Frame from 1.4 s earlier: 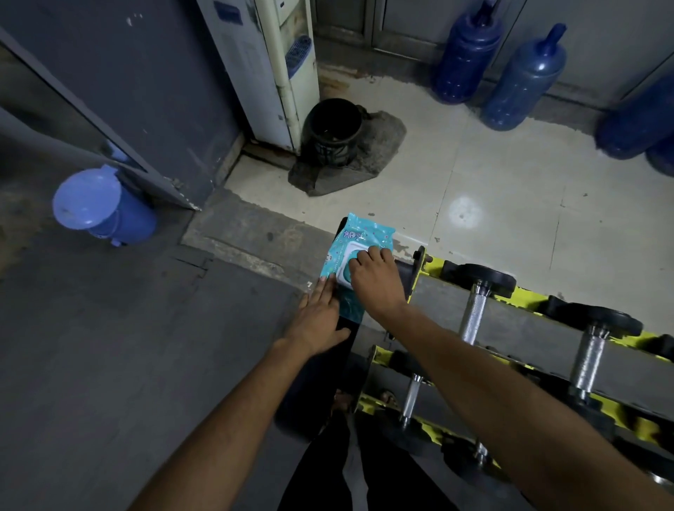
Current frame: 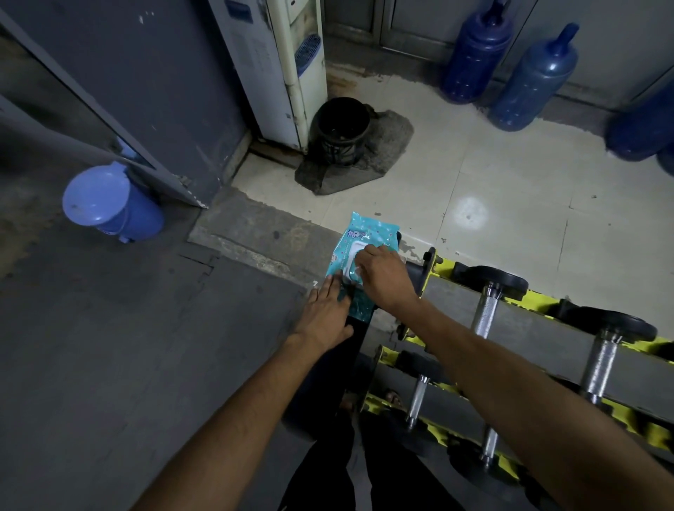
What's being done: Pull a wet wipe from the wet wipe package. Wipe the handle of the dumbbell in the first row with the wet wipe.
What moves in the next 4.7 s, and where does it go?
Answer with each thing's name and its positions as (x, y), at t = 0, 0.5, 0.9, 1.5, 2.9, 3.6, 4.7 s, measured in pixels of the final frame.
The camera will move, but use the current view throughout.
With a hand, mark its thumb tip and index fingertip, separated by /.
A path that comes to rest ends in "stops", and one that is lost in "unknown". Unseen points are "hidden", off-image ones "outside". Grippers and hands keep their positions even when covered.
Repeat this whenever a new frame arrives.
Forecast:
white wet wipe: hidden (397, 267) (457, 344) (521, 372) (481, 325) (496, 315) (490, 297)
left hand: (350, 325)/(349, 282) (367, 309)/(358, 274) (463, 322)/(460, 323) (508, 352)/(510, 357) (469, 432)/(489, 376) (465, 429)/(489, 376) (473, 426)/(491, 373)
right hand: (363, 272)/(363, 270) (415, 231)/(415, 240) (479, 339)/(466, 319) (528, 369)/(520, 350) (493, 328)/(473, 319) (498, 324)/(492, 321) (501, 320)/(496, 305)

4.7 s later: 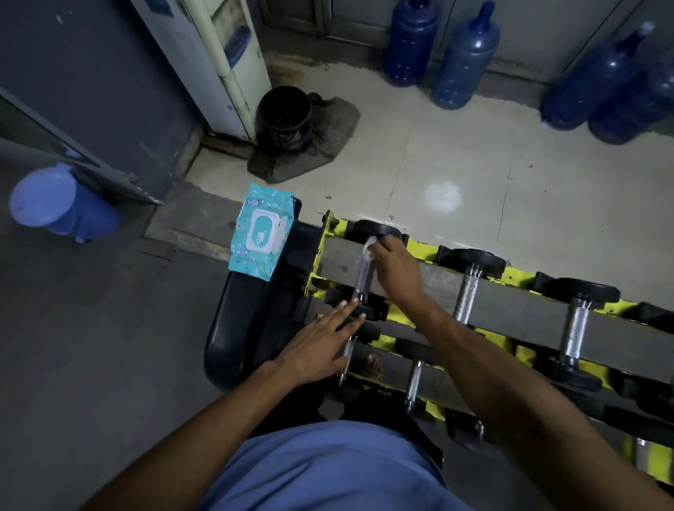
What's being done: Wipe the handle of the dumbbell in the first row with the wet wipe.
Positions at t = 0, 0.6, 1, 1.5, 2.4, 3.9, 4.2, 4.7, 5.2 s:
white wet wipe: (370, 247) (360, 270) (349, 292) (371, 289) (374, 276) (354, 291) (351, 292) (370, 294) (347, 291)
right hand: (380, 266)/(374, 253) (371, 265)/(360, 262) (355, 289)/(352, 289) (373, 299)/(367, 296) (375, 287)/(370, 283) (356, 283)/(351, 281) (363, 301)/(362, 300) (380, 301)/(376, 302) (348, 292)/(351, 286)

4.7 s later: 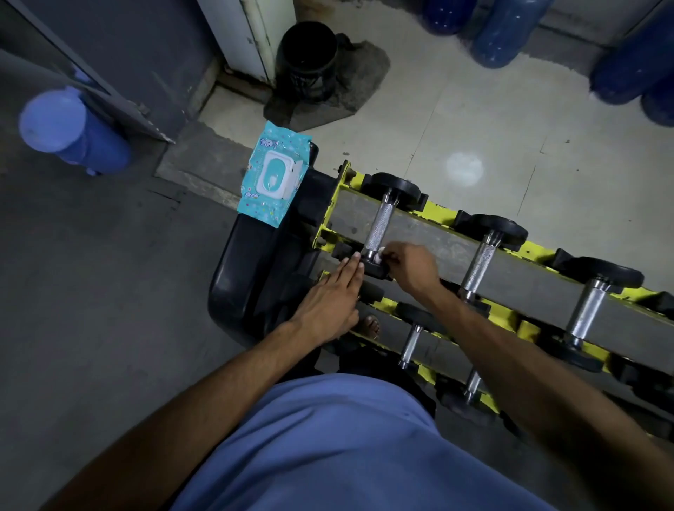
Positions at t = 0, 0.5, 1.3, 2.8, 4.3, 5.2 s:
white wet wipe: (380, 252) (357, 247) (382, 251) hidden (381, 210) hidden
left hand: (357, 308)/(359, 258) (354, 304)/(361, 271) (350, 274)/(369, 257) (351, 314)/(361, 282) (351, 316)/(362, 271) (357, 315)/(370, 274)
right hand: (389, 261)/(385, 261) (357, 248)/(361, 242) (383, 251)/(383, 254) (359, 249)/(361, 249) (388, 211)/(386, 207) (369, 248)/(368, 243)

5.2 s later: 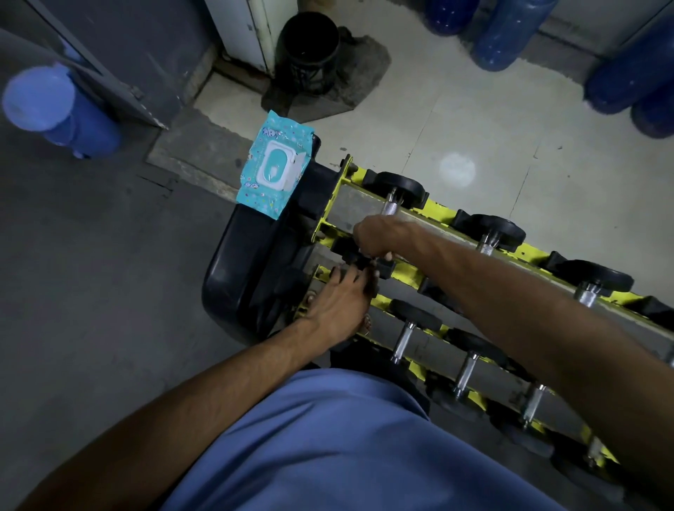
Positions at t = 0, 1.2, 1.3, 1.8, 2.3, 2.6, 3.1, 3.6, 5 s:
white wet wipe: hidden (382, 237) (388, 218) (394, 219) (389, 212) (376, 206) (377, 229) (378, 251) hidden
left hand: (356, 310)/(369, 270) (350, 309)/(365, 265) (350, 310)/(366, 264) (348, 309)/(364, 265) (353, 309)/(366, 265) (355, 311)/(366, 266) (355, 309)/(367, 265) (343, 309)/(365, 267) (345, 306)/(356, 283)
right hand: (369, 243)/(368, 239) (386, 240)/(386, 241) (393, 223)/(386, 223) (390, 224)/(392, 220) (394, 219)/(393, 217) (386, 221)/(381, 210) (356, 247)/(354, 240) (378, 256)/(380, 253) (356, 240)/(361, 238)

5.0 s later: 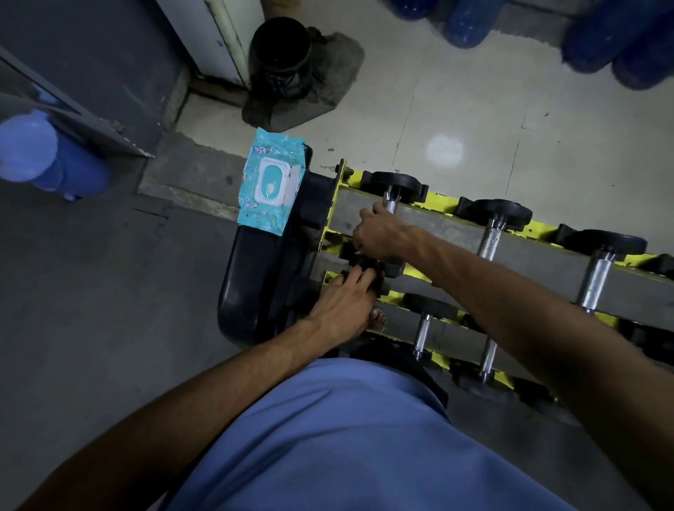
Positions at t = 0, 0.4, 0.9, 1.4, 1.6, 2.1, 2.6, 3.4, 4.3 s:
white wet wipe: hidden hidden (387, 197) (399, 212) (370, 214) (394, 205) (370, 241) (369, 250) (389, 243)
left hand: (364, 312)/(371, 287) (364, 310)/(375, 273) (364, 314)/(377, 270) (368, 320)/(376, 268) (370, 320)/(377, 270) (366, 319)/(375, 270) (366, 318)/(373, 280) (366, 315)/(372, 280) (357, 315)/(374, 269)
right hand: (363, 244)/(368, 241) (382, 223)/(378, 218) (400, 215)/(392, 209) (401, 210)/(398, 204) (396, 213)/(382, 213) (396, 220)/(394, 216) (381, 237)/(371, 234) (380, 253)/(376, 252) (387, 241)/(390, 255)

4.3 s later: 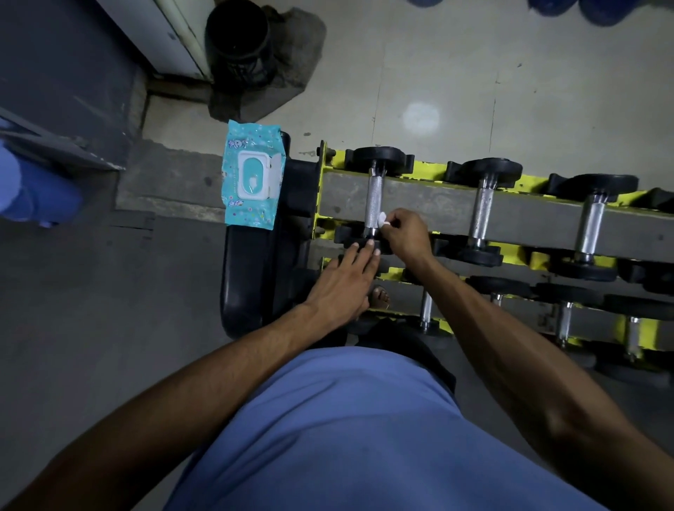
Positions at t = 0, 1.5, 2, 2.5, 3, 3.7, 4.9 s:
white wet wipe: (383, 220) (482, 239) (481, 239) (491, 234) (492, 217) (495, 193) (467, 240)
left hand: (363, 297)/(372, 248) (491, 313)/(495, 261) (488, 310)/(488, 261) (484, 302)/(492, 255) (476, 303)/(491, 256) (467, 304)/(487, 257) (499, 308)/(489, 266)
right hand: (380, 218)/(386, 232) (494, 227)/(478, 224) (492, 235)/(478, 233) (488, 237)/(489, 238) (492, 222)/(489, 217) (492, 198)/(494, 192) (472, 240)/(466, 241)

